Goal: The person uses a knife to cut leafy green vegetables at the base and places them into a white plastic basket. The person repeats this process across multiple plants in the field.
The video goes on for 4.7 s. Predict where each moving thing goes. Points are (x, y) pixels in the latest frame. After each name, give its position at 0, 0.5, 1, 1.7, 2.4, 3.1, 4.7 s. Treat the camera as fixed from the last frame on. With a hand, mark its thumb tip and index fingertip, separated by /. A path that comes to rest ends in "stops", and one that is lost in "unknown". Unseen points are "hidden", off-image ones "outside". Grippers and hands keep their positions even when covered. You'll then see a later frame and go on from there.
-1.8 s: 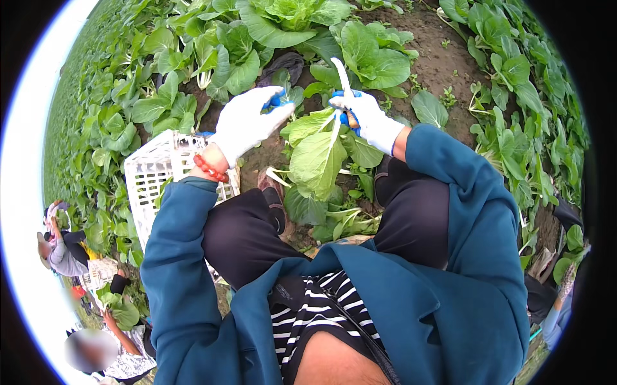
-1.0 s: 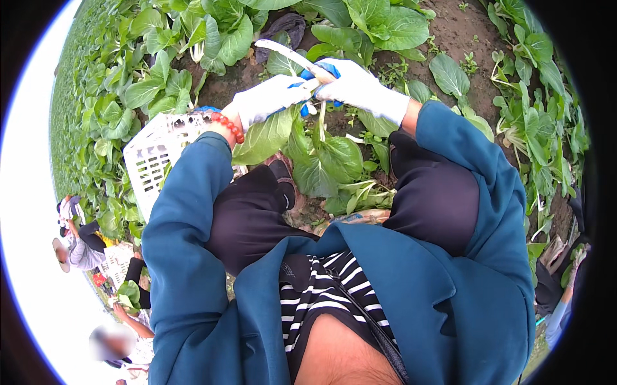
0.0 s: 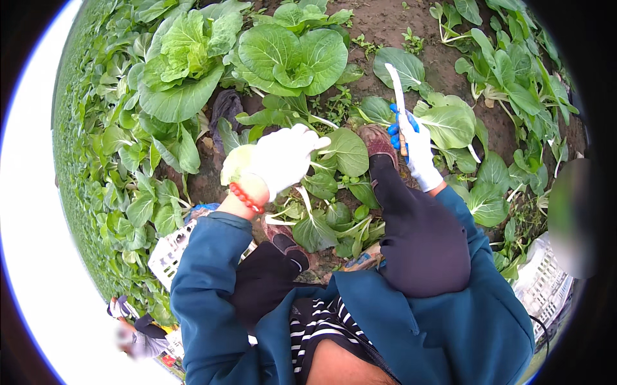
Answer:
curved knife with wooden handle: (400, 104) (341, 103) (313, 84) (299, 97) (297, 98) (309, 106) (314, 133)
bok choy with pale leaves: (258, 159) (217, 94) (214, 148) (219, 158) (204, 140) (209, 143) (220, 166)
medium bok choy: (292, 61) (275, 56) (250, 95) (247, 108) (246, 102) (256, 112) (266, 130)
left hand: (307, 155)/(314, 143) (259, 90)/(258, 89) (247, 134)/(250, 122) (245, 145)/(246, 132) (242, 124)/(243, 118) (244, 125)/(241, 122) (255, 157)/(253, 148)
right hand: (400, 116)/(393, 110) (351, 135)/(349, 106) (323, 104)/(322, 86) (311, 115)/(308, 97) (306, 110)/(301, 97) (322, 121)/(318, 105) (325, 141)/(321, 128)

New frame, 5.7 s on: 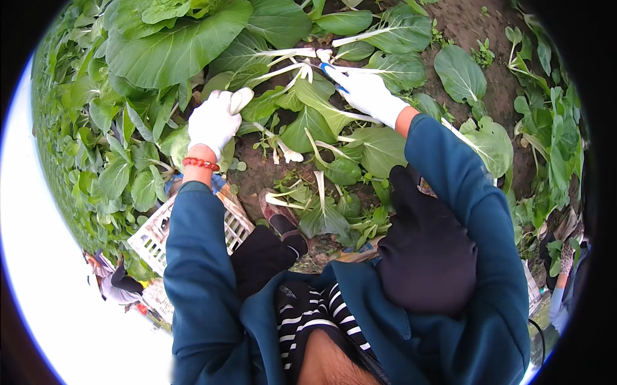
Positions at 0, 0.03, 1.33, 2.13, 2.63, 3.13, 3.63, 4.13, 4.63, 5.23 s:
curved knife with wooden handle: (321, 70) (323, 70) (385, 81) (296, 67) (87, 274) (92, 254) (220, 98) (228, 74) (239, 71) (235, 79)
bok choy with pale leaves: (198, 135) (197, 136) (236, 143) (216, 240) (205, 256) (143, 286) (206, 283) (213, 283) (207, 285) (207, 285)
medium bok choy: (284, 96) (284, 96) (295, 100) (274, 169) (215, 296) (135, 307) (207, 289) (209, 290) (200, 302) (200, 302)
left hand: (234, 113)/(231, 100) (233, 113)/(230, 100) (284, 118)/(278, 110) (262, 198)/(260, 160) (214, 276)/(157, 271) (151, 316)/(137, 304) (247, 269)/(242, 267) (260, 267)/(255, 265) (254, 286)/(249, 287) (253, 234)/(247, 231)
right hand: (338, 88)/(325, 66) (341, 90)/(327, 68) (381, 120)/(380, 99) (295, 111)/(283, 81) (174, 302)/(117, 249) (144, 271)/(107, 218) (242, 133)/(232, 102) (241, 105)/(237, 79) (249, 97)/(244, 75) (244, 103)/(242, 83)

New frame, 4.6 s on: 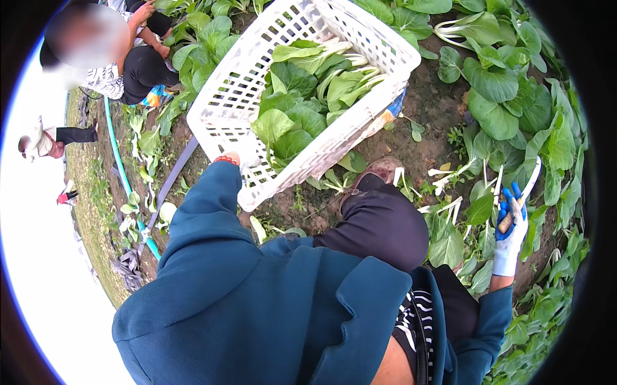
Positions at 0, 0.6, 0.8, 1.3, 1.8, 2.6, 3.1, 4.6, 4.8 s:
curved knife with wooden handle: (523, 194) (520, 190) (532, 200) (541, 335) outside (515, 276) (549, 273) (505, 231) (508, 228)
small bok choy: (533, 234) (533, 234) (533, 234) (533, 234) (533, 234) (533, 234) (533, 234) (538, 226) (534, 203)
low seat covered in orange and blue sacking: hidden hidden hidden hidden hidden (363, 280) (425, 247) (424, 229) (424, 229)
left hand: (253, 164)/(241, 155) (311, 140)/(308, 130) (314, 147)/(306, 136) (429, 118)/(424, 100) (373, 263)/(376, 248) (355, 276)/(350, 268) (428, 248)/(425, 239) (526, 210)/(530, 215) (520, 192)/(524, 190)
right hand: (514, 200)/(515, 185) (511, 196)/(511, 183) (522, 208)/(525, 193) (531, 335)/(547, 316) outside/(494, 383) (512, 274)/(512, 265) (544, 268)/(547, 264) (499, 235)/(501, 231) (502, 234)/(504, 230)

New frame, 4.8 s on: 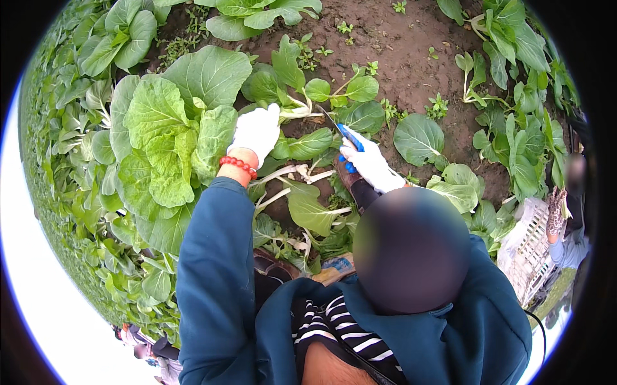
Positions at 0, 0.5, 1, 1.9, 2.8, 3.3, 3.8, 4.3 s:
curved knife with wooden handle: (336, 126) (325, 134) (308, 133) (328, 133) (350, 115) (337, 137) (395, 94) (315, 171)
small bok choy: (278, 101) (278, 117) (276, 128) (289, 169) (322, 224) (320, 224) (313, 179) (238, 209)
left hand: (277, 126)/(272, 111) (273, 153)/(270, 140) (280, 159)/(271, 152) (304, 197)/(288, 180) (329, 218)/(281, 153) (334, 204)/(318, 165) (339, 168)/(330, 155) (248, 204)/(242, 194)
right hand: (343, 150)/(342, 128) (331, 142)/(325, 132) (311, 155)/(307, 142) (321, 139)/(322, 140) (345, 174)/(342, 120) (339, 169)/(324, 145) (381, 116)/(385, 93) (331, 182)/(323, 168)

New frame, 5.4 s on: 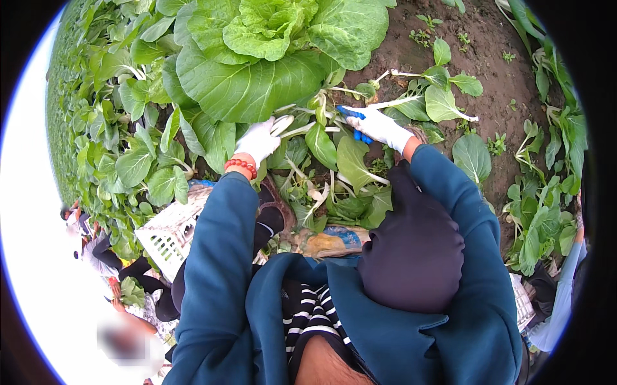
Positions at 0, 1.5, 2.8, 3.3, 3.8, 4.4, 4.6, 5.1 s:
curved knife with wooden handle: (337, 112) (417, 93) (331, 46) (320, 49) (311, 54) (333, 72) (328, 43) (300, 62)
small bok choy: (258, 135) (250, 200) (248, 68) (241, 85) (241, 85) (212, 102) (202, 109) (207, 148)
large light-green bok choy: (275, 24) (275, 24) (251, 15) (242, 35) (240, 43) (211, 64) (194, 69) (192, 90)
left hand: (281, 139)/(276, 122) (288, 210)/(291, 198) (249, 69)/(247, 59) (241, 90)/(240, 73) (242, 92)/(239, 75) (214, 106)/(210, 92) (206, 113)/(200, 98) (210, 147)/(197, 128)
right hand: (347, 120)/(341, 119) (412, 105)/(406, 99) (337, 68)/(338, 47) (328, 61)/(324, 49) (315, 63)/(314, 50) (338, 93)/(335, 79) (320, 63)/(316, 55) (296, 59)/(296, 61)

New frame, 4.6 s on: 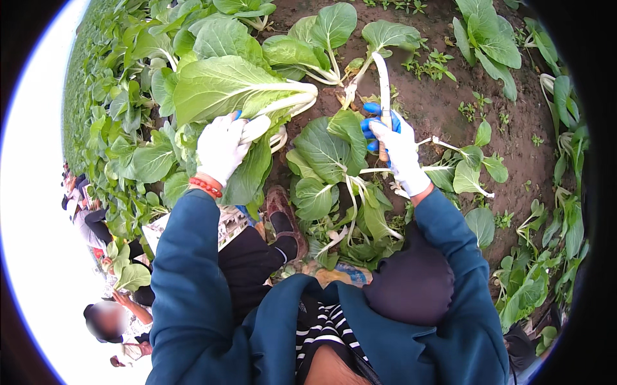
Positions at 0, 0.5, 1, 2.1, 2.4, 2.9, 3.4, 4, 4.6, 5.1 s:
curved knife with wooden handle: (385, 101) (352, 112) (464, 36) (206, 376) (238, 326) (335, 221) (451, 255) (141, 294) (186, 304) (302, 266)
small bok choy: (243, 135) (250, 189) (246, 227) (213, 306) (246, 316) (194, 279) (143, 292) (195, 277) (217, 285) (213, 315)
large light-green bok choy: (246, 94) (208, 155) (206, 212) outside outside outside outside outside outside outside
left hand: (246, 139)/(243, 122) (251, 187)/(245, 168) (250, 238)/(236, 215) (231, 296)/(171, 297) (263, 300)/(215, 313) (193, 257)/(136, 270) (120, 286)/(89, 270) (193, 267)/(136, 229) (224, 270)/(159, 276) (205, 293)/(169, 318)
right hand: (372, 121)/(369, 109) (350, 109)/(348, 110) (439, 68)/(431, 31) (246, 371)/(200, 358) (297, 341)/(253, 327) (348, 271)/(377, 225) (370, 287)/(397, 231) (200, 309)/(155, 272) (242, 317)/(189, 293) (331, 287)/(290, 255)

